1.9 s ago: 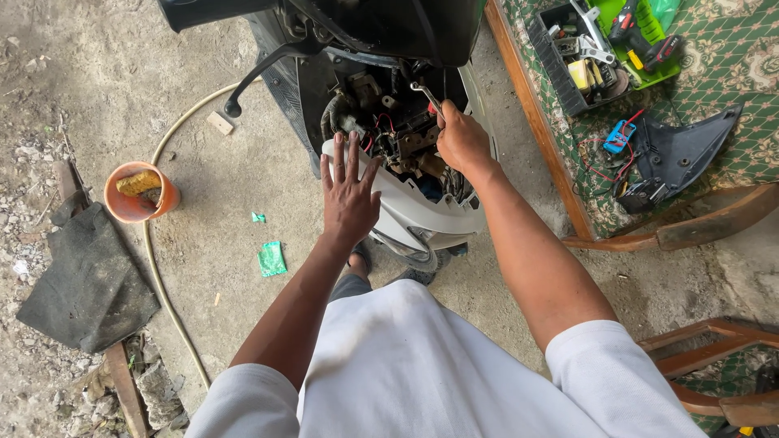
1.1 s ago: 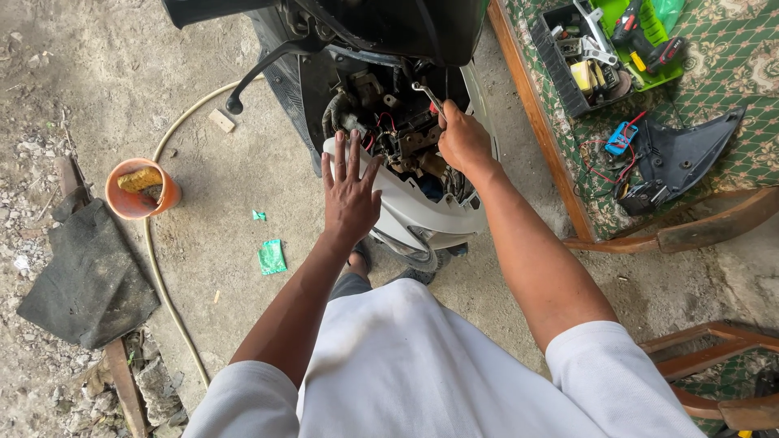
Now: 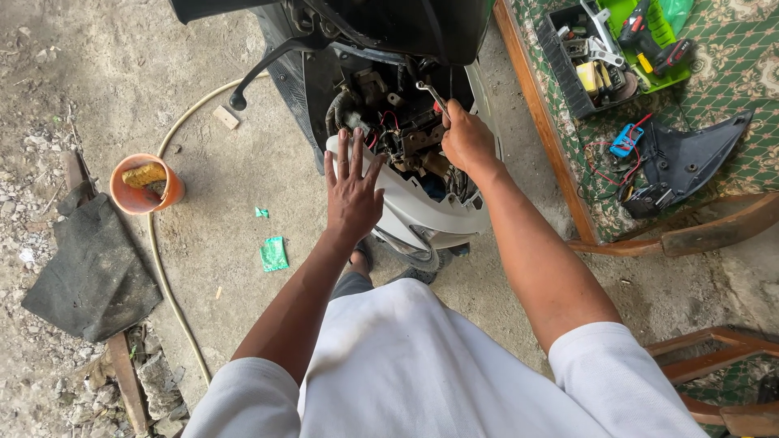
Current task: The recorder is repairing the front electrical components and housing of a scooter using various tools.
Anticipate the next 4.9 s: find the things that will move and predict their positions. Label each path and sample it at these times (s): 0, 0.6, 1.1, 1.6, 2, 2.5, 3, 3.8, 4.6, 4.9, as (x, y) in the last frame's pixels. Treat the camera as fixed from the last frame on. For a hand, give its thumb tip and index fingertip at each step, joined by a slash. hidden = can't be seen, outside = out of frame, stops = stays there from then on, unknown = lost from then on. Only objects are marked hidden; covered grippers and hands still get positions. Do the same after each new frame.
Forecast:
silver ring wrench: (441, 103) (440, 103) (442, 103) (479, 116) (547, 177) (521, 162) (509, 176) (479, 179) (413, 173) (427, 164)
left hand: (380, 192)/(385, 156) (380, 192)/(384, 157) (379, 191)/(383, 155) (390, 188)/(391, 150) (395, 189)/(395, 155) (393, 193)/(401, 158) (386, 195)/(398, 158) (378, 190)/(390, 155) (360, 140)/(359, 133) (355, 138)/(357, 144)
right hand: (454, 132)/(450, 121) (453, 130)/(450, 122) (454, 131)/(451, 122) (473, 142)/(479, 135) (528, 189)/(538, 189) (501, 179)/(510, 175) (487, 194)/(496, 189) (464, 177)/(463, 189) (410, 164)/(405, 174) (423, 152)/(422, 159)

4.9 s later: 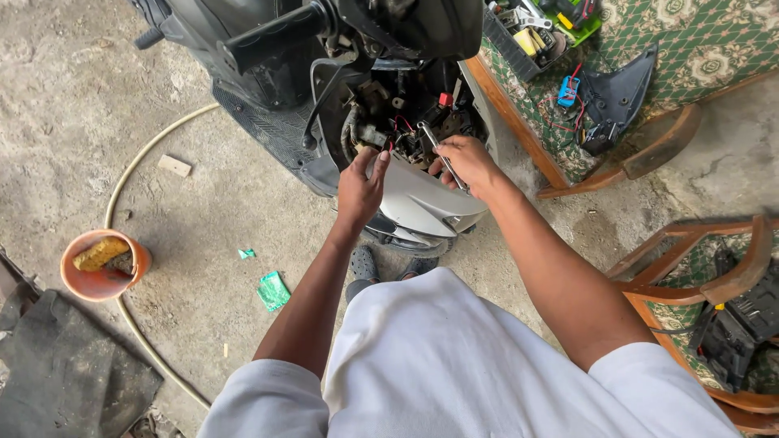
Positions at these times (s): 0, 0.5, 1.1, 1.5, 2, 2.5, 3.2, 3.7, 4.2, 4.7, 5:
silver ring wrench: (443, 157) (431, 161) (435, 163) (430, 165) (450, 164) (413, 215) (307, 314) (182, 279) (133, 170) (238, 52) (319, 81)
left hand: (386, 151)/(380, 157) (387, 148)/(380, 160) (388, 147)/(382, 159) (391, 147)/(387, 157) (392, 155)/(374, 148) (405, 208)/(423, 223) (322, 313)/(330, 318) (203, 288)/(209, 300) (149, 187)/(158, 200) (236, 63)/(253, 74) (313, 81)/(334, 73)
right hand: (438, 147)/(435, 153) (425, 150)/(422, 156) (429, 151)/(428, 164) (428, 152)/(423, 163) (455, 156)/(448, 158) (419, 216)/(411, 222) (360, 221)/(355, 220) (370, 107)/(394, 93) (405, 75)/(439, 67) (369, 100)/(402, 95) (351, 85)/(388, 96)

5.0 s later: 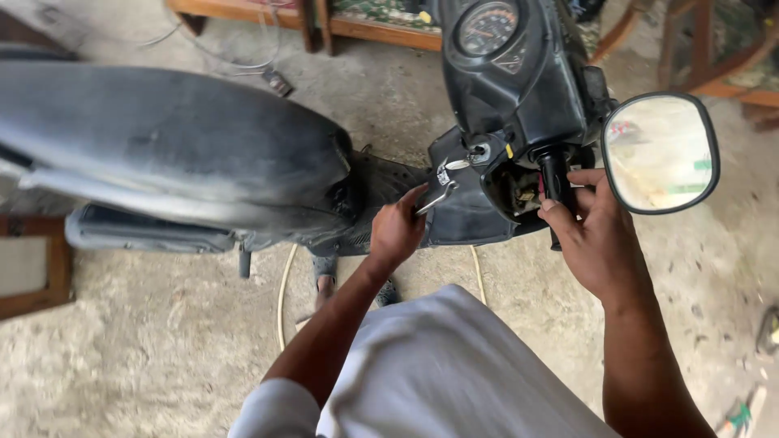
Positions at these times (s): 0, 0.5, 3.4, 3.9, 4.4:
silver ring wrench: (427, 206) (412, 169) hidden hidden hidden
left hand: (425, 211)/(427, 189) (403, 167)/(419, 147) unknown
right hand: (550, 203)/(575, 178) (500, 194)/(578, 200) (486, 221)/(554, 220) (478, 216)/(543, 217) (479, 229)/(537, 218)

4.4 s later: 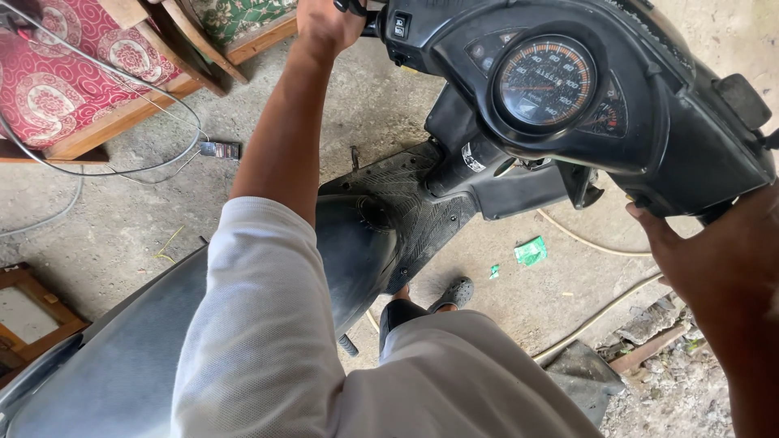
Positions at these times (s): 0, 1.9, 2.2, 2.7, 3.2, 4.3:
silver ring wrench: hidden hidden (216, 95) (483, 230) (675, 287) outside
right hand: (640, 214)/(744, 182) (613, 183)/(730, 152) (592, 177)/(703, 146) (654, 186)/(695, 154) outside outside

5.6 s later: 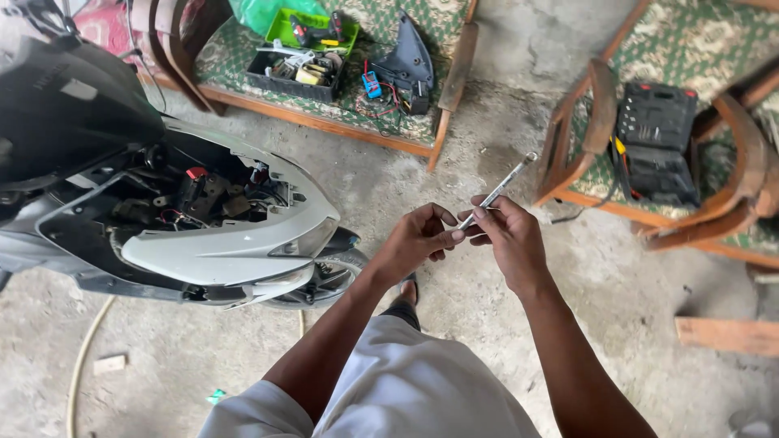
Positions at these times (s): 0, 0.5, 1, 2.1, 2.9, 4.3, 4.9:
silver ring wrench: (492, 196) (491, 92) (426, 50) (308, 44) (248, 24) (304, 105) (322, 100)
left hand: (461, 235)/(453, 227) (470, 119)/(467, 138) (413, 82)/(413, 86) (310, 78)/(317, 90) (242, 51)/(251, 56) (259, 47)/(255, 59) (266, 40)/(265, 53)
right hand: (478, 212)/(472, 204) (480, 107)/(471, 112) (426, 55)/(419, 57) (304, 30)/(300, 47) (245, 18)/(240, 31) (306, 106)/(305, 106) (325, 98)/(322, 100)

